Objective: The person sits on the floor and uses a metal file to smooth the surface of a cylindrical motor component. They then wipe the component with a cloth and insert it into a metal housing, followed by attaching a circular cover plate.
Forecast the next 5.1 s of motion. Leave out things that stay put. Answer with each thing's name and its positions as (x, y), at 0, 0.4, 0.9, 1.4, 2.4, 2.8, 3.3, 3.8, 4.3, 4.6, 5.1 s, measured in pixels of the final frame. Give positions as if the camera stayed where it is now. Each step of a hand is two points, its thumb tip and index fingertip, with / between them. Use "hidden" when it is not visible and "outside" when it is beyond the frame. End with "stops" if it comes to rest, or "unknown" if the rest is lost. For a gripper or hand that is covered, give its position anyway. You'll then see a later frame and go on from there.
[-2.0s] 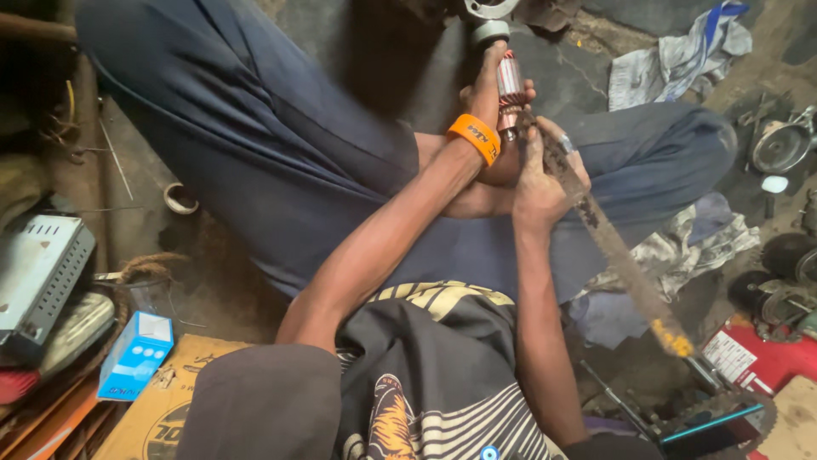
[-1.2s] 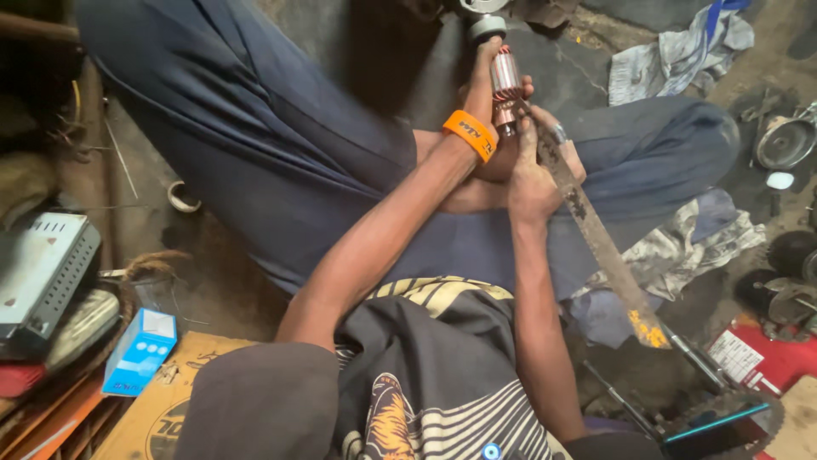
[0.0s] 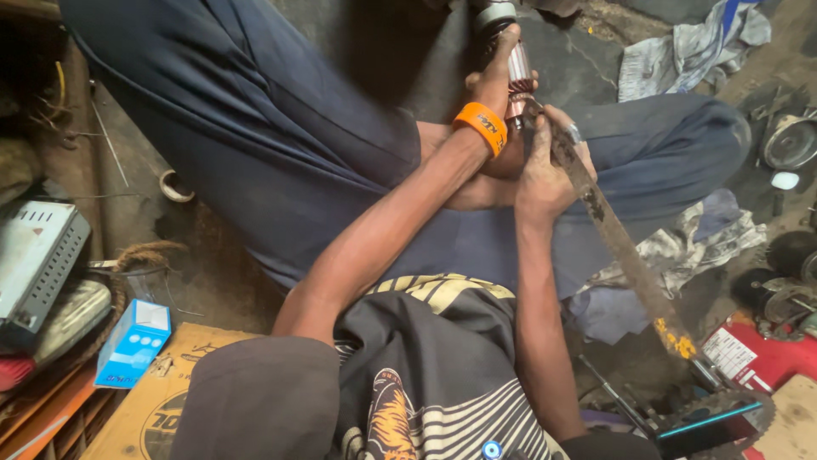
long flat metal file with yellow end: (613, 233) (602, 231) (622, 231) (621, 225) (620, 228) (614, 230) (622, 238) (621, 228) (609, 232) (603, 241) (728, 143)
left hand: (517, 24)/(521, 55) (513, 19)/(521, 51) (519, 20)/(525, 50) (513, 27)/(525, 51) (514, 25)/(527, 54) (515, 23)/(527, 53) (514, 24)/(525, 43) (524, 38)/(525, 57) (523, 36)/(522, 56) (516, 29)/(513, 43) (516, 34)/(511, 39)
right hand: (541, 119)/(548, 108) (537, 119)/(544, 107) (556, 121)/(563, 113) (545, 119)/(555, 110) (546, 122)/(551, 113) (541, 115)/(549, 106) (551, 126)/(559, 120) (541, 115)/(549, 107) (539, 115)/(544, 105) (537, 124)/(549, 121) (588, 98)/(580, 100)

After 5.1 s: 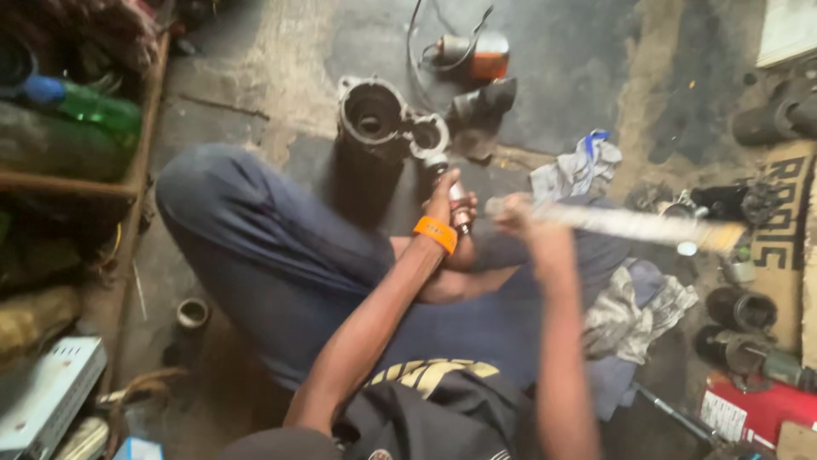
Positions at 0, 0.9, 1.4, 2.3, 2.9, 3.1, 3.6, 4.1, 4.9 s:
copper-wound motor armature: (453, 198) (472, 181) (530, 178) (484, 217) (434, 257) (436, 257) (457, 254) (500, 304) (313, 157)
long flat metal file with yellow end: (619, 224) (551, 140) stops
white cloth with blue trim: (577, 170) (577, 170) (577, 170) (577, 170) (577, 170) (577, 170) (577, 170) (588, 164) (542, 155)
round metal end cover: (677, 215) (677, 215) (677, 215) (677, 215) (677, 215) (675, 225) (671, 205) (659, 211) (659, 211)
left hand: (454, 172)/(452, 175) (462, 163)/(480, 177) (370, 153)/(352, 81) (485, 265)/(494, 183) (461, 249)/(451, 244) (464, 251)/(453, 244) (482, 258)/(475, 238) (499, 328)/(500, 290) (328, 163)/(313, 129)
right hand: (516, 207)/(511, 209) (466, 202)/(473, 164) (551, 180)/(559, 170) (464, 239)/(487, 200) (648, 257)/(663, 253) (644, 229)/(700, 216) (630, 204)/(662, 190) (516, 195)/(521, 170) unknown

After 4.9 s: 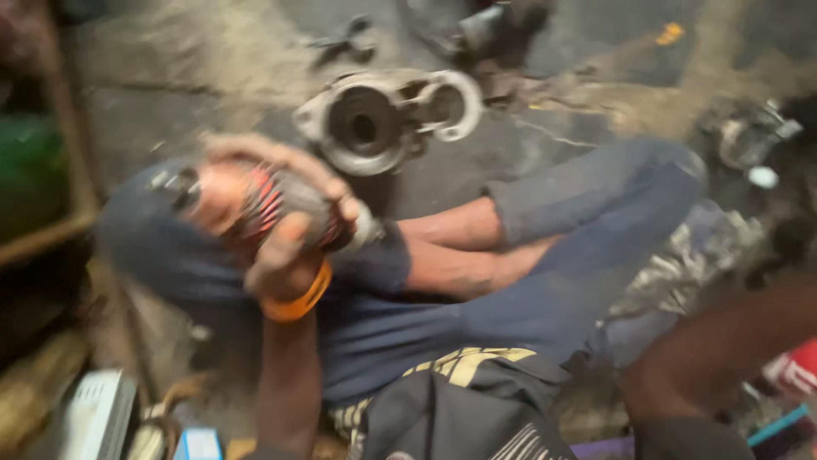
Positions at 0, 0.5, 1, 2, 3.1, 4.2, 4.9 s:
copper-wound motor armature: (274, 207) (150, 217) (253, 172) (395, 203) (405, 198) (432, 97) (389, 65)
small black forked lever: (342, 46) (342, 46) (375, 98) (470, 250) (455, 237) (513, 129) (451, 104)
white cloth with blue trim: (582, 95) (527, 105) stops
left hand: (296, 222)/(265, 154) (157, 224)/(136, 158) (249, 151)/(255, 122) (401, 183)/(427, 178) (415, 176)/(429, 162) (504, 168)/(456, 71) (452, 124)/(406, 20)

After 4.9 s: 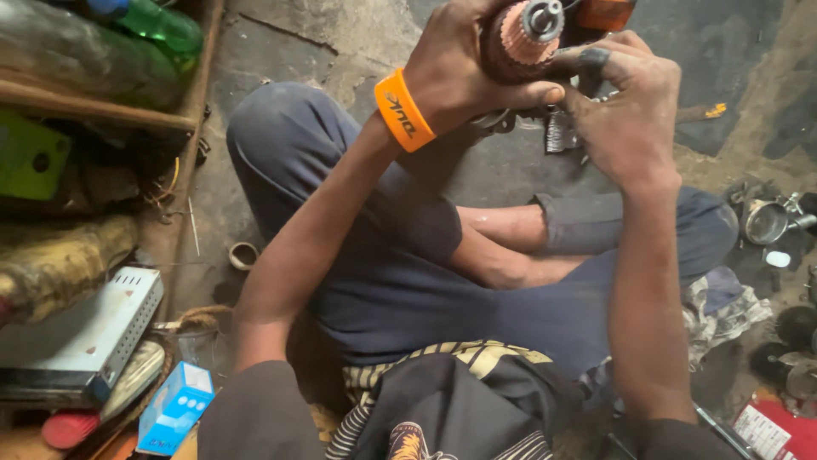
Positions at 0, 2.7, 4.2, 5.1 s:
copper-wound motor armature: (521, 41) (492, 86) (480, 87) (556, 110)
cast metal motor housing: (511, 102) (483, 93) (497, 101) (523, 120)
small black forked lever: (572, 74) (541, 88) (535, 85) hidden
left hand: (557, 101)/(547, 9) (467, 119)/(464, 37) (459, 145)/(485, 48) (509, 165)/(542, 76)
right hand: (563, 92)/(554, 56) (546, 92)/(544, 93) (546, 92)/(559, 78) (587, 111)/(601, 104)

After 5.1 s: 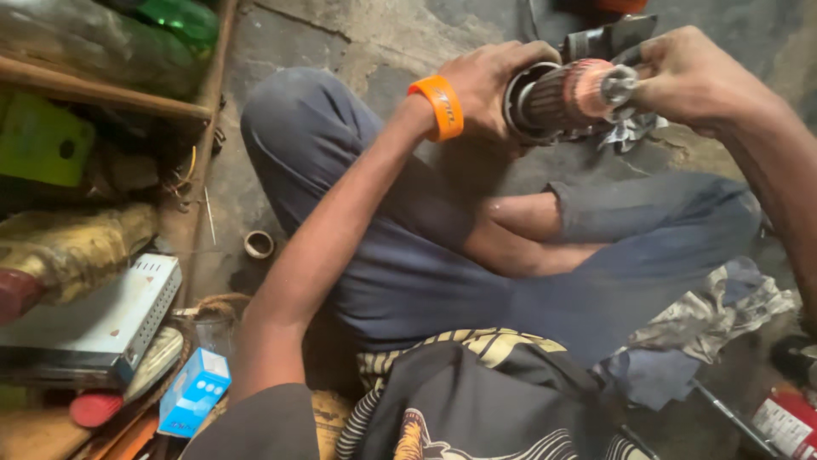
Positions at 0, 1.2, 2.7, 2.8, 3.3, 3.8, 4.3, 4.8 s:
copper-wound motor armature: (572, 96) (531, 99) (540, 102) (545, 103) (525, 105) (499, 113) (502, 113) (532, 105)
cast metal motor housing: (539, 105) (539, 107) (560, 116) (559, 113) (545, 107) (528, 113) (536, 111) (555, 109)
small black forked lever: hidden (585, 98) (575, 100) (575, 99) (573, 102) (557, 111) (571, 110) (588, 108)
left hand: (524, 152)/(558, 60) (500, 151)/(546, 63) (528, 164)/(604, 17) (520, 161)/(597, 10) (488, 157)/(557, 36) (481, 161)/(541, 49) (508, 155)/(542, 51) (512, 164)/(569, 31)
right hand: (604, 96)/(619, 88) (587, 114)/(591, 106) (582, 115)/(587, 107) (584, 115)/(591, 103) (594, 111)/(586, 103) (711, 209)/(750, 189) (705, 195)/(719, 198) (708, 200)/(731, 195)

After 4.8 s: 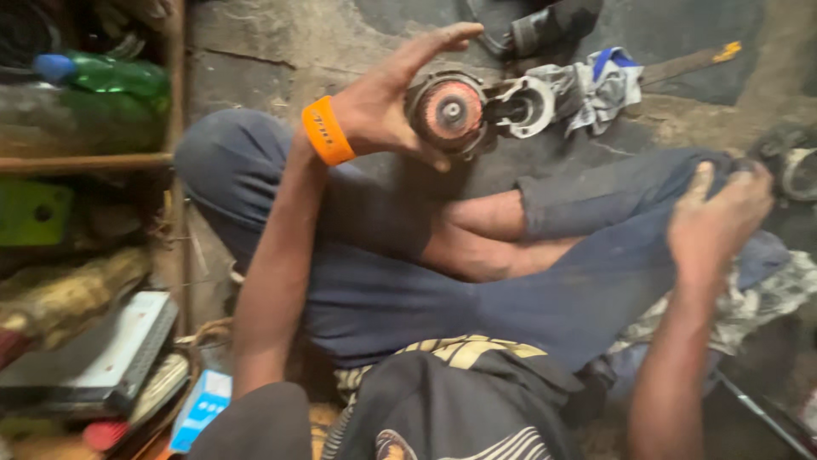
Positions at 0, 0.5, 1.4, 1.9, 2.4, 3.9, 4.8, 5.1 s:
copper-wound motor armature: (451, 112) (438, 123) (427, 127) (448, 126) (455, 118) (473, 109) (456, 115) (434, 122)
cast metal motor housing: (475, 112) (468, 116) (466, 119) (478, 110) (484, 110) (491, 117) (491, 111) (465, 116)
small black forked lever: (508, 107) (501, 114) (493, 116) (507, 111) (511, 109) hidden hidden (497, 115)
left hand: (444, 174)/(471, 32) (431, 178)/(468, 49) (431, 178)/(468, 75) (440, 168)/(466, 68) (442, 168)/(466, 64) (451, 165)/(471, 56) (449, 172)/(459, 27) (441, 179)/(460, 44)
right hand: (703, 176)/(731, 166) (556, 135)/(565, 113) outside unknown

